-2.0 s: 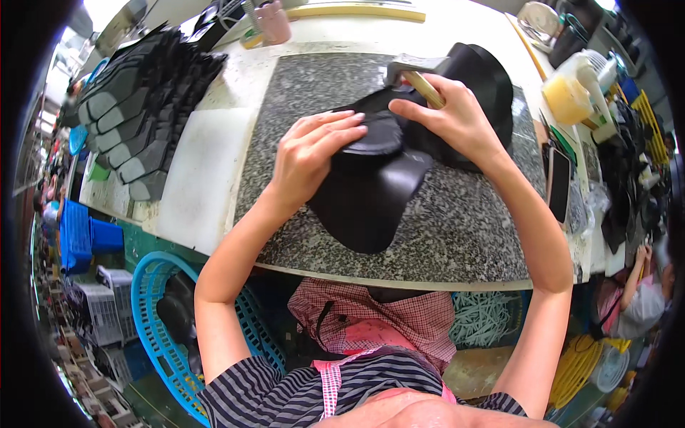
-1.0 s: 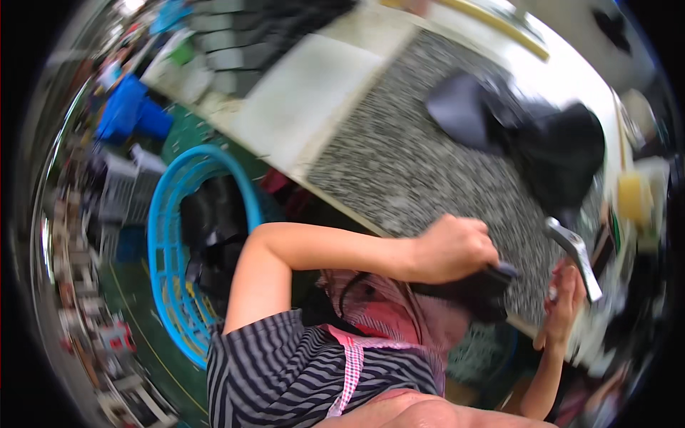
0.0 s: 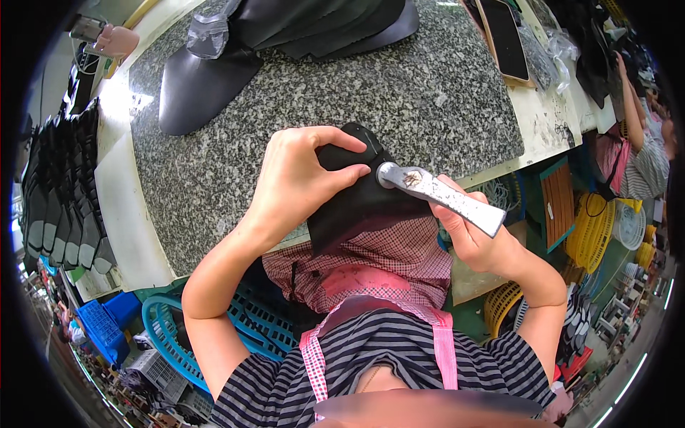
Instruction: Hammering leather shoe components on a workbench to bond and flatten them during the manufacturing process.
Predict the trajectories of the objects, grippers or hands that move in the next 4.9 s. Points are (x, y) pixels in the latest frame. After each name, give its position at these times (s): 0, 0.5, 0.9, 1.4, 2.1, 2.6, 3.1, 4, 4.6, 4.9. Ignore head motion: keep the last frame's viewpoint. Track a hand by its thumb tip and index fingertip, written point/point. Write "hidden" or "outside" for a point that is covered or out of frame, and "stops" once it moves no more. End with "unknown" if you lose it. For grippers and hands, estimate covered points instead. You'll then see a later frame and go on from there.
metal hammer with wooden handle: (437, 194) (472, 147) (426, 169) (411, 175) (407, 183) (406, 185) (405, 177) (390, 173) (400, 161) (386, 165)
black leather shoe upper: (364, 197) (373, 196) (372, 197) (368, 198) (360, 203) (353, 202) (350, 196) stops
left hand: (359, 170)/(354, 147) (359, 173)/(353, 149) (357, 175)/(353, 147) (347, 188)/(343, 160) (336, 198)/(329, 186) (325, 206)/(325, 195) (324, 189)/(320, 170) (310, 202)/(309, 189) (311, 199)/(306, 182) (311, 199)/(306, 181)
right hand: (434, 210)/(434, 203) (464, 181)/(453, 168) (430, 191)/(421, 177) (425, 195)/(420, 193) (413, 205)/(403, 192) (399, 206)/(392, 177) (398, 197)/(396, 186) (390, 200)/(375, 176) (398, 188)/(385, 171) (395, 192)/(387, 177)

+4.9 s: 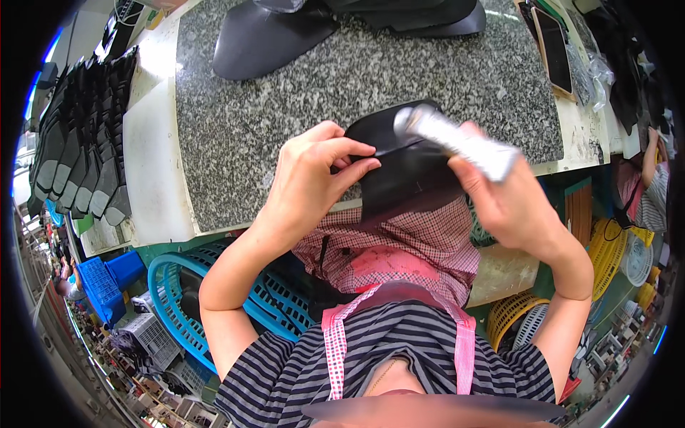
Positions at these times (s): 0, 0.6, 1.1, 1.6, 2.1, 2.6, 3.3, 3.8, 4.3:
metal hammer with wooden handle: (456, 140) (493, 129) (495, 115) (499, 123) (488, 155) (492, 143) (500, 128) (508, 161) (493, 201)
black leather shoe upper: (405, 168) (450, 159) (464, 155) (463, 157) (477, 130) (464, 158) (463, 156) (463, 160) (480, 145)
left hand: (370, 165)/(369, 146) (414, 162)/(410, 148) (432, 162)/(433, 149) (428, 158)/(426, 143) (428, 160)/(423, 137) (433, 157)/(427, 138) (426, 155)/(422, 140) (427, 157)/(418, 141) (424, 148)/(416, 133)
right hand: (462, 166)/(454, 152) (502, 159)/(492, 135) (497, 132)/(482, 126) (496, 138)/(483, 124) (492, 178)/(500, 166) (488, 161)/(479, 140) (502, 146)/(485, 132) (506, 183)/(511, 156) (490, 224)/(495, 202)

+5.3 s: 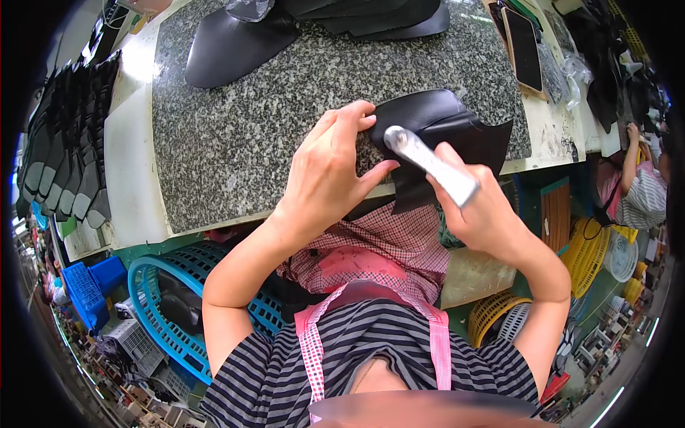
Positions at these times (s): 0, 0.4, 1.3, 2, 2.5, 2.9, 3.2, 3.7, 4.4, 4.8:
metal hammer with wooden handle: (430, 164) (424, 157) (512, 144) (436, 151) (391, 168) (391, 93) outside outside (455, 159) (454, 151)
black leather shoe upper: (441, 131) (441, 128) (437, 163) (345, 193) (202, 270) (212, 335) (212, 335) hidden hidden hidden
black leather shoe upper: (239, 41) (239, 41) (239, 41) (239, 41) (239, 41) (239, 41) (242, 31) (379, 190) (376, 174) (376, 176)
left hand: (388, 163)/(371, 109) (389, 163)/(356, 100) (425, 154)/(410, 68) (314, 156)/(340, 168) (167, 274)/(174, 263) (156, 277)/(126, 279) (280, 31)/outside (351, 140)/(339, 123) (375, 140)/(373, 120) (372, 138)/(366, 119)
right hand: (443, 179)/(438, 162) (430, 179)/(420, 161) (470, 152)/(496, 172) (397, 169)/(430, 189) (365, 182)/(362, 182) (378, 109)/(380, 126) outside/(356, 3) outside (452, 174)/(439, 158) (454, 163)/(443, 153)

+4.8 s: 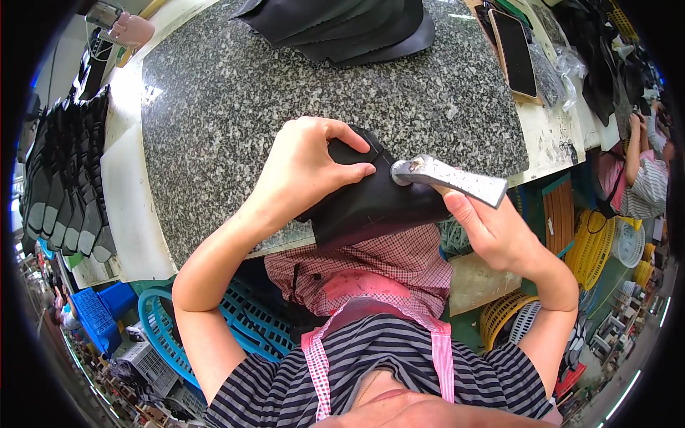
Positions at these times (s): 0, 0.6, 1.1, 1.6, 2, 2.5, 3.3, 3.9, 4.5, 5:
metal hammer with wooden handle: (448, 180) (424, 166) (417, 171) (404, 182) (437, 164) (406, 189) (400, 185) (384, 209) (438, 153) (442, 148)
black leather shoe upper: (372, 203) (370, 200) (369, 199) (369, 200) (370, 195) (357, 201) (357, 203) (362, 172) (414, 180) (407, 178)
left hand: (364, 168)/(358, 149) (360, 176)/(352, 151) (349, 189)/(342, 165) (350, 188)/(342, 169) (338, 203)/(329, 194) (322, 203)/(326, 196) (326, 206)/(322, 187) (330, 207)/(322, 190) (383, 175)/(376, 167) (370, 181)/(365, 169)
right hand: (448, 194)/(438, 181) (426, 185)/(421, 181) (420, 189)/(408, 172) (413, 196)/(408, 177) (422, 198)/(414, 183) (397, 210)/(394, 179) (398, 206)/(393, 195) (383, 220)/(378, 206) (431, 175)/(422, 156) (436, 167)/(426, 165)

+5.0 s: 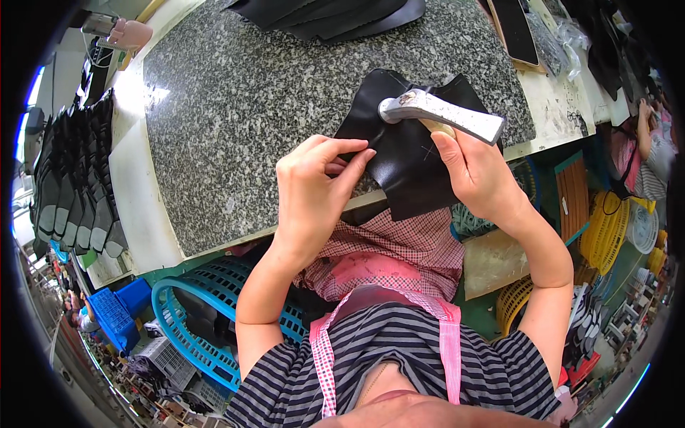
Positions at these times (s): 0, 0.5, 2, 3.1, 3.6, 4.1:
metal hammer with wooden handle: (440, 116) (438, 117) (436, 188) (448, 137) (412, 139) (401, 155)
black leather shoe upper: (409, 151) (408, 150) (417, 131) (405, 149) (401, 156) (411, 128)
left hand: (369, 154)/(363, 142) (360, 155)/(354, 137) (357, 158)/(355, 141) (358, 164)/(346, 140) (359, 162)/(343, 127) (366, 169)/(344, 125)
right hand: (434, 135)/(426, 134) (434, 135)/(425, 131) (428, 204)/(423, 169) (450, 162)/(431, 135) (428, 166)/(421, 152) (413, 172)/(390, 152)

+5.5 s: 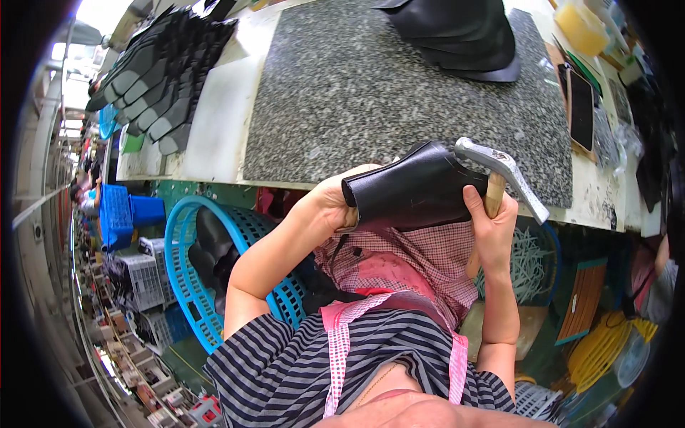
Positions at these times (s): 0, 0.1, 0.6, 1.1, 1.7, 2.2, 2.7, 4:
metal hammer with wooden handle: (497, 184) (485, 181) (486, 173) (530, 75) (506, 10) (549, 44) (522, 197) (539, 176)
black leather shoe upper: (412, 190) (400, 194) (210, 233) (199, 235) (199, 235) hidden hidden hidden
black leather shoe upper: (441, 18) (441, 18) (441, 18) (441, 18) outside (415, 148) (423, 158) (455, 184)
left hand: (374, 172)/(394, 168) (365, 178)/(379, 172) (185, 250)/(187, 245) (361, 65)/(351, 40) outside (414, 227)/(420, 177) (425, 115)/(425, 103) (452, 167)/(451, 151)
right hand: (466, 186)/(476, 211) (457, 180)/(472, 208) (468, 179)/(459, 175) (516, 79)/(512, 89) (482, 10)/(493, 18) (528, 38)/(517, 52) (505, 210)/(502, 203) (530, 193)/(521, 184)

